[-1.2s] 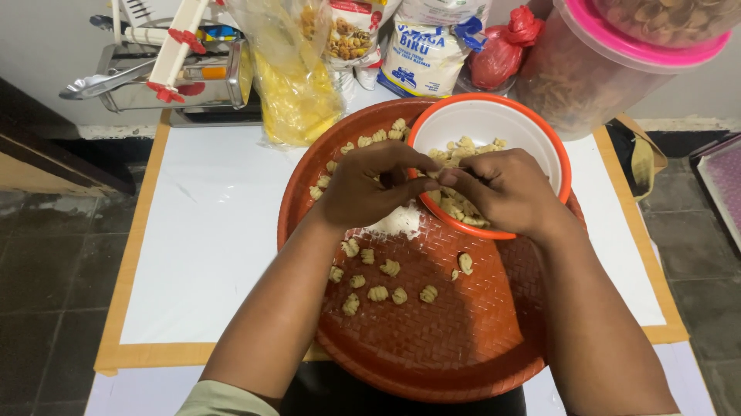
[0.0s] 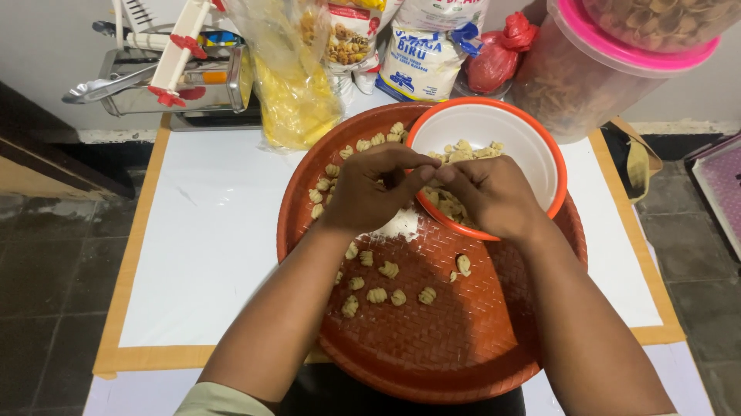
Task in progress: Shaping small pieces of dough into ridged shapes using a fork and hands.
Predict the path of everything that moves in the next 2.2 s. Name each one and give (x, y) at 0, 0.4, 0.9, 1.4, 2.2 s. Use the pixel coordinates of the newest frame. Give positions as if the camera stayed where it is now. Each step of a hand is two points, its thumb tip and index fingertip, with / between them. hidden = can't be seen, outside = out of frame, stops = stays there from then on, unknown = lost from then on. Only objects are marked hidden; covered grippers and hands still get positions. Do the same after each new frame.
right hand: (444, 172)/(468, 209) (444, 166)/(468, 207) (443, 172)/(470, 207) (438, 157)/(451, 196) (456, 170)/(458, 205)

